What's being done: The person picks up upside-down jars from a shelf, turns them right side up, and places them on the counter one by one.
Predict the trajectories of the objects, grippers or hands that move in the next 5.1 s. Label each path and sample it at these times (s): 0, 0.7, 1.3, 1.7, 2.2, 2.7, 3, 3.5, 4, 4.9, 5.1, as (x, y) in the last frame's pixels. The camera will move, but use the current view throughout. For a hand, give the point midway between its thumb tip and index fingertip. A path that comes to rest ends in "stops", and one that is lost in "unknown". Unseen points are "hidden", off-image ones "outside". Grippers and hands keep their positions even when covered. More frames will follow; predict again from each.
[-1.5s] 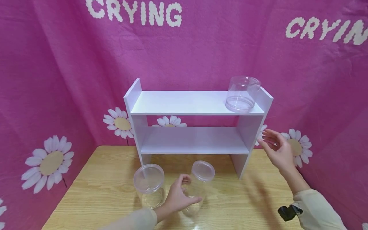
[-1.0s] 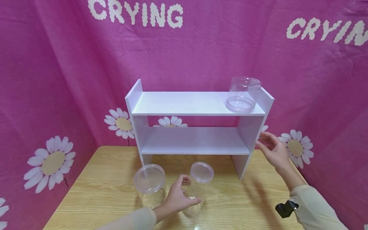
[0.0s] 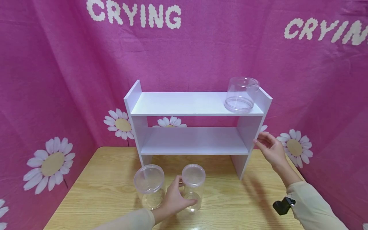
short wide clear plastic jar: (241, 95) (241, 95) (241, 95) (241, 95) (241, 95) (243, 93) (241, 93) (231, 102) (209, 118) (187, 135) (188, 136)
left hand: (195, 187) (198, 176) (202, 140) (213, 104) (232, 89) (243, 85) (241, 85) (230, 91) (210, 108) (188, 125) (189, 126)
right hand: (253, 137) (253, 137) (253, 137) (253, 137) (252, 137) (252, 137) (252, 137) (252, 138) (252, 137) (250, 130) (233, 133)

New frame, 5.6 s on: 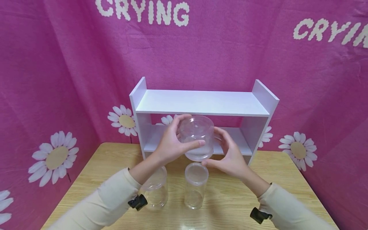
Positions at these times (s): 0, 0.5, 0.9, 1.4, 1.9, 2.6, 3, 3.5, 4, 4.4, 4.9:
short wide clear plastic jar: (197, 137) (200, 141) (203, 149) (203, 152) (202, 154) (197, 137) (202, 145) (210, 149) (225, 153) (232, 159) (231, 169)
left hand: (199, 128) (199, 131) (196, 136) (201, 151) (199, 153) (195, 141) (198, 145) (186, 144) (151, 136) (142, 132) (143, 129)
right hand: (208, 143) (206, 146) (207, 151) (208, 152) (206, 153) (212, 136) (209, 137) (215, 142) (230, 147) (236, 154) (235, 164)

